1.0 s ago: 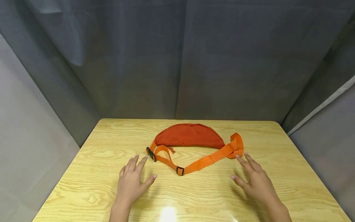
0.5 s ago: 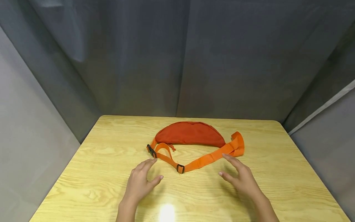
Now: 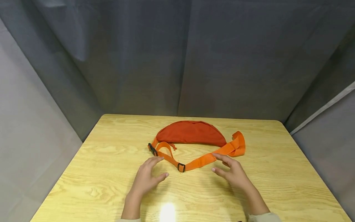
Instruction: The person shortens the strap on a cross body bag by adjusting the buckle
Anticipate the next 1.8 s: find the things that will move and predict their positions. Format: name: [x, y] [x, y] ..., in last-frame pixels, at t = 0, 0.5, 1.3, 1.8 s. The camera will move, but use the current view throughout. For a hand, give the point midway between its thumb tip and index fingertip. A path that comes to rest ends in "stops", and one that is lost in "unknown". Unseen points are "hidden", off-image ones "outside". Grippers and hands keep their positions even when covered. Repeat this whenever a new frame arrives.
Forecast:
left hand: [171, 164] [178, 162] [184, 161] [184, 165]
right hand: [217, 160] [208, 158] [197, 160] [198, 165]

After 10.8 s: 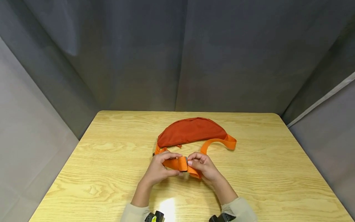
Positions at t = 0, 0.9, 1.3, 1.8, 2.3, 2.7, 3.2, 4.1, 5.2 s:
left hand: [186, 164] [188, 163] [186, 161] [185, 162] [180, 163] [180, 162] [181, 161] [175, 158] [173, 159]

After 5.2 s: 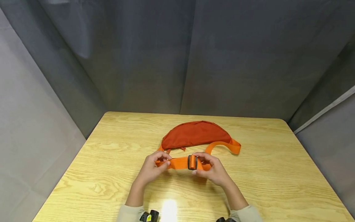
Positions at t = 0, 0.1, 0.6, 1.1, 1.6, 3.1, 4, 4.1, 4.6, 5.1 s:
left hand: [176, 160] [176, 161] [185, 161] [178, 161] [191, 165] stops

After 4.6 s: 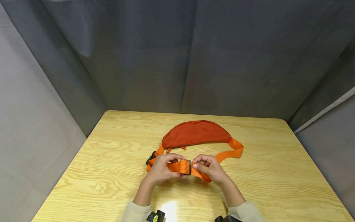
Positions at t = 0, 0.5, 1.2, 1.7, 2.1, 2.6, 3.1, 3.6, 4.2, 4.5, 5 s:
left hand: [190, 166] [189, 165] [190, 164] [190, 164] [186, 163] [183, 162] [182, 163] [179, 163] [184, 161] [180, 162] [180, 162]

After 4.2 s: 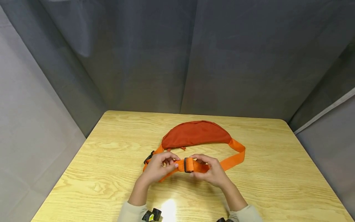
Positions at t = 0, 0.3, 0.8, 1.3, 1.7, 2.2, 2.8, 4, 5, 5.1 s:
left hand: [184, 162] [179, 162] [180, 162] [191, 166] [189, 167] [191, 167] [190, 167] [194, 167] [193, 164] [193, 164]
right hand: [195, 165] [196, 166] [196, 165] [194, 166] [200, 165] [198, 164] [203, 164] [202, 160] stops

